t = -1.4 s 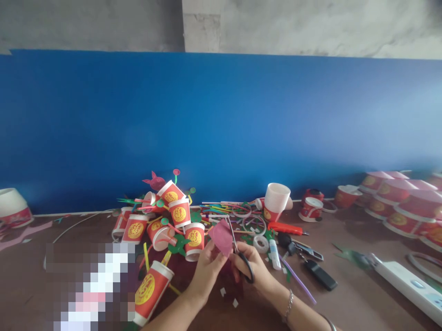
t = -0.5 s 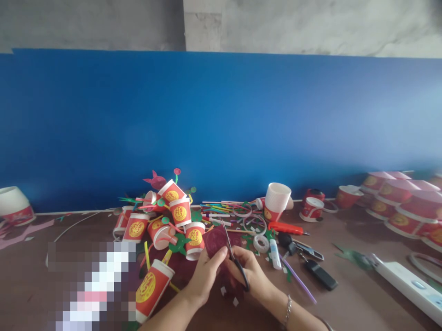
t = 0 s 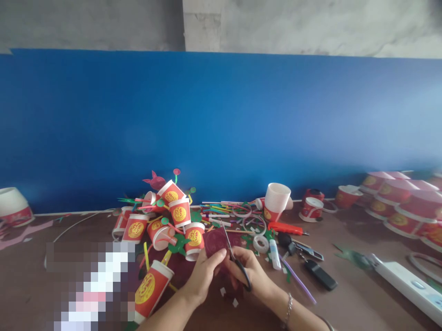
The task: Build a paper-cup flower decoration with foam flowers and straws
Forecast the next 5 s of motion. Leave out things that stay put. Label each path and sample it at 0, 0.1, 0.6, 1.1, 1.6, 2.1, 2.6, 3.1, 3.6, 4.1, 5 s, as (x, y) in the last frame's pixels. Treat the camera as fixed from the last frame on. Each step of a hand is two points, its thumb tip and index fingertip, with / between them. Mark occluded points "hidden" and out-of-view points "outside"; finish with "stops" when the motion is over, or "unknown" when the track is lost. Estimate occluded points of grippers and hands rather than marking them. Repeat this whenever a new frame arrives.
left hand: (226, 250)/(225, 249) (227, 251)/(226, 250) (230, 248)/(230, 248) (227, 247)/(223, 250) (224, 248)/(218, 250) (224, 248)/(217, 255) (226, 244)/(227, 270) (226, 246)/(224, 265) (227, 248)/(224, 266) (225, 248)/(215, 265) (224, 247)/(218, 263)

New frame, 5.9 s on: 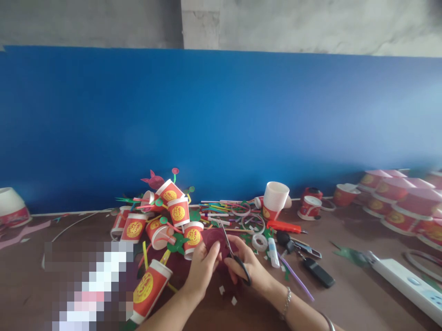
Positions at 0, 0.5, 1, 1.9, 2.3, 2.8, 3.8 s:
right hand: (222, 261)/(221, 239) (222, 261)/(221, 244) (224, 261)/(222, 247) (220, 267)/(220, 250) (219, 266)/(220, 250) (221, 263)/(221, 249) (223, 262)/(222, 247)

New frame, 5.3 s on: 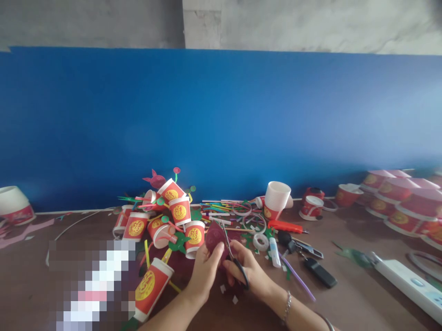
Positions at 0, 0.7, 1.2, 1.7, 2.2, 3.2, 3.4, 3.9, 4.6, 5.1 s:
left hand: (227, 243)/(227, 244) (227, 243)/(228, 251) (228, 243)/(226, 254) (227, 244)/(227, 253) (226, 242)/(222, 256) (225, 242)/(220, 255) (224, 242)/(218, 255) (224, 241)/(222, 252) (220, 240)/(215, 255) (219, 239)/(214, 253)
right hand: (218, 265)/(226, 253) (221, 264)/(226, 254) (223, 262)/(223, 252) (224, 260)/(222, 249) stops

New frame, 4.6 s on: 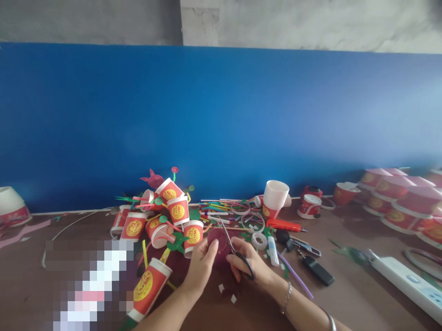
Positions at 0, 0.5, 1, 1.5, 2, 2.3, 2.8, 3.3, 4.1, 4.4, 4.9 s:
black-handled scissors: (234, 251) (234, 251) (234, 252) (234, 253) (234, 252) (236, 253) (237, 255) (253, 276) (236, 251) (232, 261) (231, 262)
small dark pink foam piece: (218, 242) (217, 242) (217, 242) (216, 243) (218, 245) (217, 246) (215, 248) (204, 241) (218, 251) (212, 251) (212, 251)
left hand: (218, 240)/(214, 254) (217, 239)/(213, 252) (215, 238)/(211, 252) (217, 239)/(212, 253) (218, 241)/(215, 253) (220, 242)/(221, 250) (216, 243)/(219, 252) (199, 241)/(199, 242) (223, 244)/(223, 251) (217, 241)/(215, 246) (216, 243)/(216, 247)
right hand: (223, 258)/(225, 252) (223, 258)/(226, 253) (223, 258)/(227, 255) (223, 259)/(225, 255) (225, 258)/(224, 255) (228, 260)/(222, 252) (232, 263)/(226, 259) (273, 300)/(234, 297) (226, 258)/(229, 263) (223, 268)/(224, 273) (222, 272)/(226, 277)

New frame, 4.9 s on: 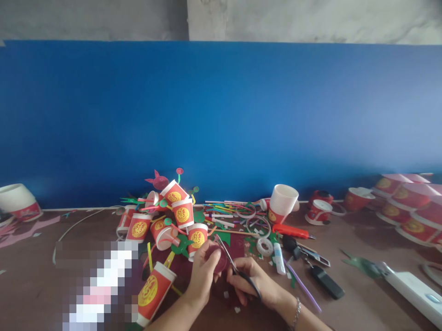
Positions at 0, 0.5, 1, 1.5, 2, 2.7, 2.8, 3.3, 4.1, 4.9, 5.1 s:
black-handled scissors: (236, 270) (237, 270) (236, 270) (237, 270) (237, 269) (238, 268) (238, 268) (238, 269) (249, 245) (250, 250) (249, 250)
small dark pink foam piece: (216, 257) (216, 258) (217, 259) (216, 259) (217, 259) (217, 260) (216, 260) (216, 260) (234, 246) stops
left hand: (221, 249)/(220, 253) (221, 250)/(220, 253) (222, 250)/(221, 255) (221, 250)/(220, 256) (222, 250)/(220, 254) (221, 250)/(220, 255) (222, 251)/(219, 256) (222, 251)/(220, 253) (238, 290)/(243, 284) (213, 274)/(222, 272) (212, 278)/(220, 280)
right hand: (227, 281)/(231, 285) (226, 281)/(232, 287) (228, 279)/(232, 286) (228, 278)/(233, 286) (229, 280)/(234, 286) (231, 278)/(236, 285) (231, 278)/(237, 286) (230, 282)/(237, 286) (241, 245)/(244, 250) (239, 245)/(240, 247) (238, 247)/(240, 248)

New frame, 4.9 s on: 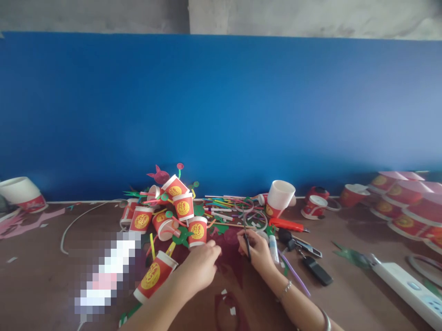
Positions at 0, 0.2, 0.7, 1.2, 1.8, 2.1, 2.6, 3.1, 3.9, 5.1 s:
black-handled scissors: (247, 241) (246, 241) (246, 241) (248, 238) (256, 233) (260, 231) stops
left hand: (212, 263)/(220, 261) (210, 266)/(218, 268) (203, 279)/(219, 268) (217, 258)/(223, 256) (226, 240)/(232, 230) (234, 291)/(228, 256) (219, 266)/(227, 253) (232, 298)/(233, 266) (233, 267)/(227, 246) (218, 257)/(229, 249)
right hand: (236, 237)/(238, 239) (236, 238)/(237, 239) (236, 237)/(237, 239) (239, 235)/(239, 236) (247, 230)/(247, 231) (252, 228)/(252, 226) stops

